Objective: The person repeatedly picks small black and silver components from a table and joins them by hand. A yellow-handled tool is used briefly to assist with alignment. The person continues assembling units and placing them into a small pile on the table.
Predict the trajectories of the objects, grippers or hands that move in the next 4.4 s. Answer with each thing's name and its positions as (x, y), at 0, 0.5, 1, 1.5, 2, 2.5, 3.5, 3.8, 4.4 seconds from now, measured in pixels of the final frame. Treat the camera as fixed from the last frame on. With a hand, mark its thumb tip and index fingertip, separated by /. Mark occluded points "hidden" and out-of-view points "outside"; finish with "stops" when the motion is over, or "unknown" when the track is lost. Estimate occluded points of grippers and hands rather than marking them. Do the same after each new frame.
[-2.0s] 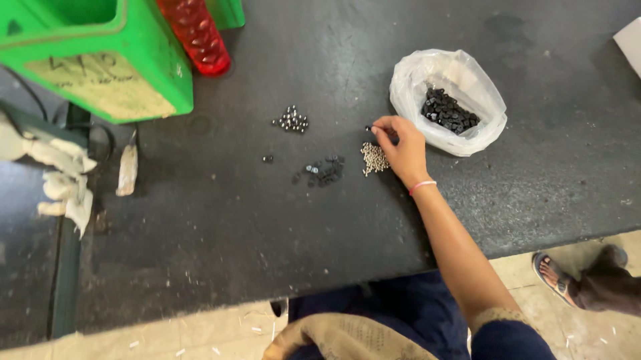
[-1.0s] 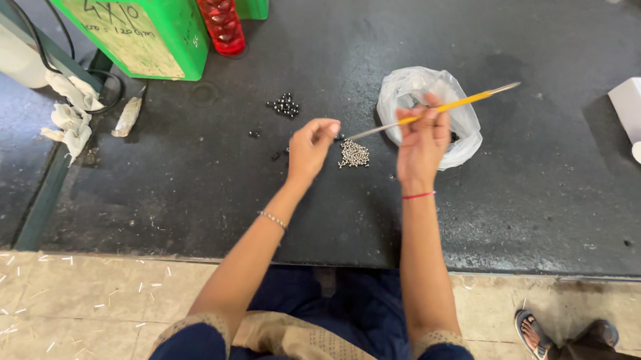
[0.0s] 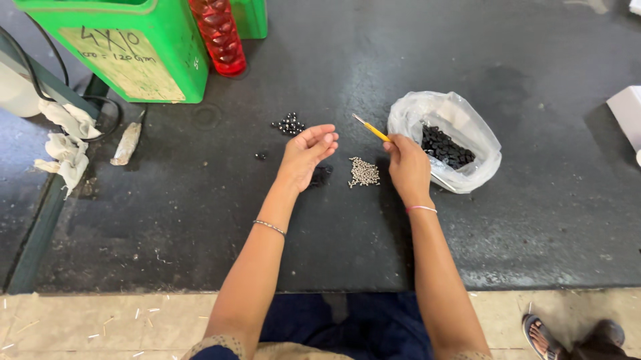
yellow-handled metal tool: (399, 149) (394, 149) (393, 129) (390, 147) (389, 158) (387, 158) (388, 165) (389, 165) (387, 174)
small black component with silver screws: (334, 136) (333, 139) (327, 133) (328, 133) (325, 137) (327, 143) (328, 148) stops
left hand: (329, 135)/(333, 127) (321, 135)/(319, 130) (312, 131)/(311, 126) (316, 130)/(322, 124) (318, 134)/(323, 128) (321, 135)/(325, 134) (322, 141)/(324, 140) (324, 143)/(325, 141) (328, 145)/(327, 142)
right hand: (388, 142)/(389, 139) (377, 140)/(381, 138) (382, 121)/(380, 121) (375, 135)/(374, 126) (362, 155)/(362, 146) (359, 156)/(360, 149) (357, 162)/(357, 157) (355, 162)/(355, 156) (358, 164)/(357, 163)

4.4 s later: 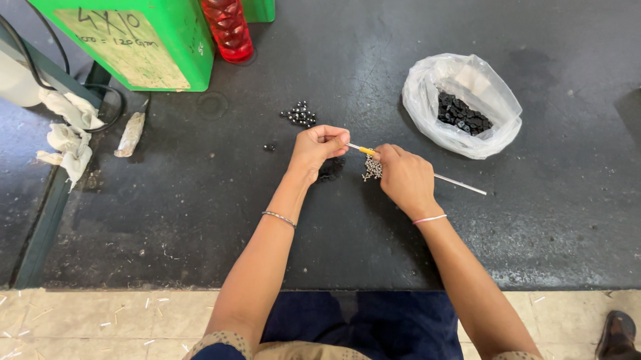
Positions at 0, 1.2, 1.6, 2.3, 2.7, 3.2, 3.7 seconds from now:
small black component with silver screws: hidden (297, 127) (336, 137) (337, 141) (337, 143) (336, 144) (340, 140)
left hand: (348, 135)/(346, 133) (297, 137)/(296, 128) (332, 138)/(338, 132) stops
right hand: (382, 156)/(380, 155) (380, 151)/(383, 144) (369, 159)/(374, 152) (370, 160)/(373, 154) (369, 160)/(373, 157) (367, 164)/(369, 157) (376, 158)/(380, 152)

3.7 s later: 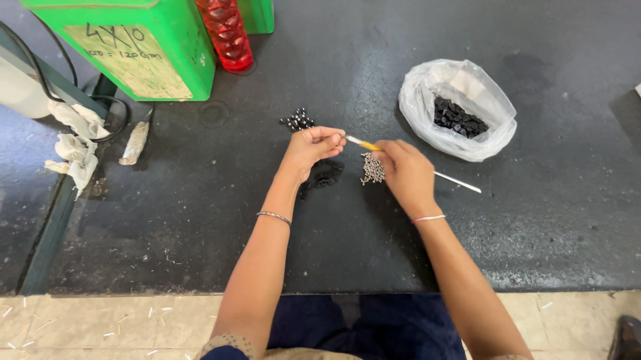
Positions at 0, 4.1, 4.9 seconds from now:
yellow-handled metal tool: (411, 163) (425, 163) (425, 163)
small black plastic component: hidden (292, 162) (338, 135)
left hand: (338, 136)/(342, 133) (290, 165)/(286, 154) (336, 139)/(333, 135)
right hand: (378, 152)/(381, 147) (492, 106)/(489, 79) (351, 158)/(354, 154)

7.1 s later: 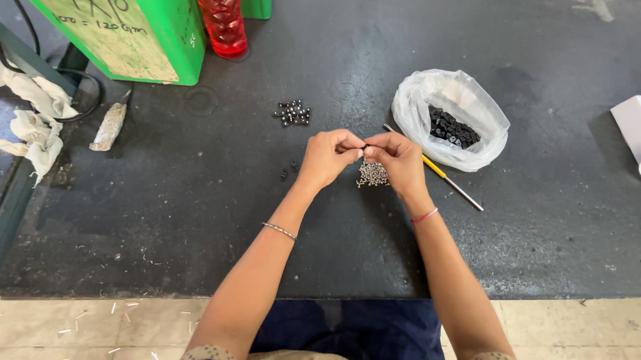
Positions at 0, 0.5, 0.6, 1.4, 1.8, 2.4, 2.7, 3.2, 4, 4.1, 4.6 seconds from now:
yellow-handled metal tool: (433, 166) (433, 166) (433, 166) (433, 166) (433, 166) (433, 166) (433, 166) (433, 166) (433, 166) (430, 168) (417, 156)
small black plastic component: (364, 148) (357, 129) (353, 127) (357, 135) (361, 138) (364, 143) (365, 145) (369, 147) (352, 136) (349, 133) (342, 127)
left hand: (359, 152)/(360, 146) (353, 132)/(353, 128) (348, 127)/(348, 124) (354, 139)/(352, 135) (358, 143)/(356, 139) (362, 147)/(360, 144) (362, 148)/(361, 144) (367, 151)/(365, 148) (348, 138)/(348, 138) (343, 133)/(342, 133) (337, 130)/(341, 120)
right hand: (368, 149)/(368, 143) (368, 148)/(370, 141) (364, 154)/(369, 147) (372, 140)/(370, 135) (368, 141)/(367, 136) (371, 146)/(368, 138) (371, 147)/(369, 139) (372, 146)/(375, 146) (397, 144)/(398, 141) (408, 148)/(411, 145) (399, 141)/(399, 134)

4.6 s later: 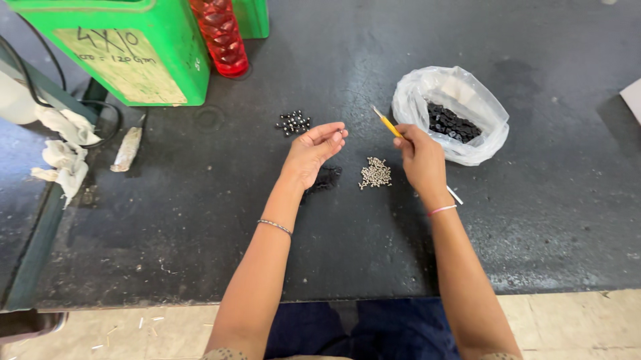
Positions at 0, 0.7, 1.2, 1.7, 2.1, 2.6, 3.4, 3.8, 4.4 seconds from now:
small black plastic component: (343, 132) (335, 130) (335, 140) (293, 117) hidden hidden hidden hidden hidden
small black plastic component: hidden hidden hidden hidden hidden (315, 166) (354, 147) (359, 146) (364, 146)
left hand: (338, 135)/(342, 125) (330, 131)/(335, 126) (334, 140)/(336, 135) (289, 124)/(290, 109) (306, 147)/(302, 139) (310, 168)/(308, 161) (351, 150)/(351, 143) (357, 152)/(355, 146) (363, 152)/(362, 146)
right hand: (399, 140)/(399, 133) (375, 144)/(379, 137) (376, 148)/(374, 144) (396, 144)/(398, 137) (409, 144)/(408, 134) (388, 158)/(385, 148) (367, 151)/(370, 146) (363, 149)/(368, 145) (369, 146)/(369, 143)

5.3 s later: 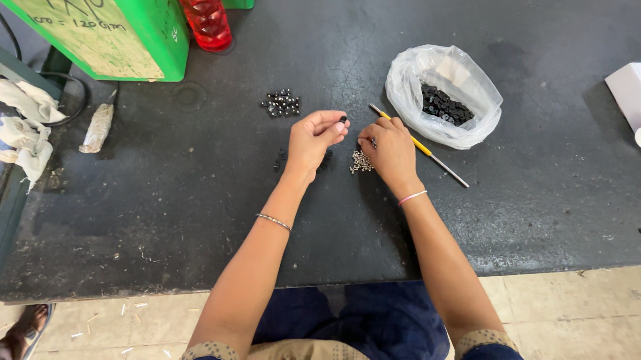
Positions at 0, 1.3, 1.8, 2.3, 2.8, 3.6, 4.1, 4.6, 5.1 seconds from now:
small black plastic component: (344, 119) (355, 131) (357, 140) (357, 135) hidden hidden hidden hidden hidden
small black plastic component: hidden hidden hidden hidden hidden (347, 130) (359, 134) stops
left hand: (342, 125)/(343, 115) (352, 137)/(350, 132) (354, 142)/(352, 137) (349, 134)/(346, 129) (301, 122)/(298, 112) (344, 132)/(346, 126) (354, 138)/(354, 134) (356, 140)/(357, 135) (360, 137)/(361, 130)
right hand: (361, 142)/(363, 140) (359, 136)/(361, 129) (362, 142)/(362, 135) (360, 140)/(363, 128) (385, 125)/(386, 112) (385, 149)/(385, 141) (365, 138)/(368, 132) (367, 138)/(369, 131) (370, 134)/(369, 128)

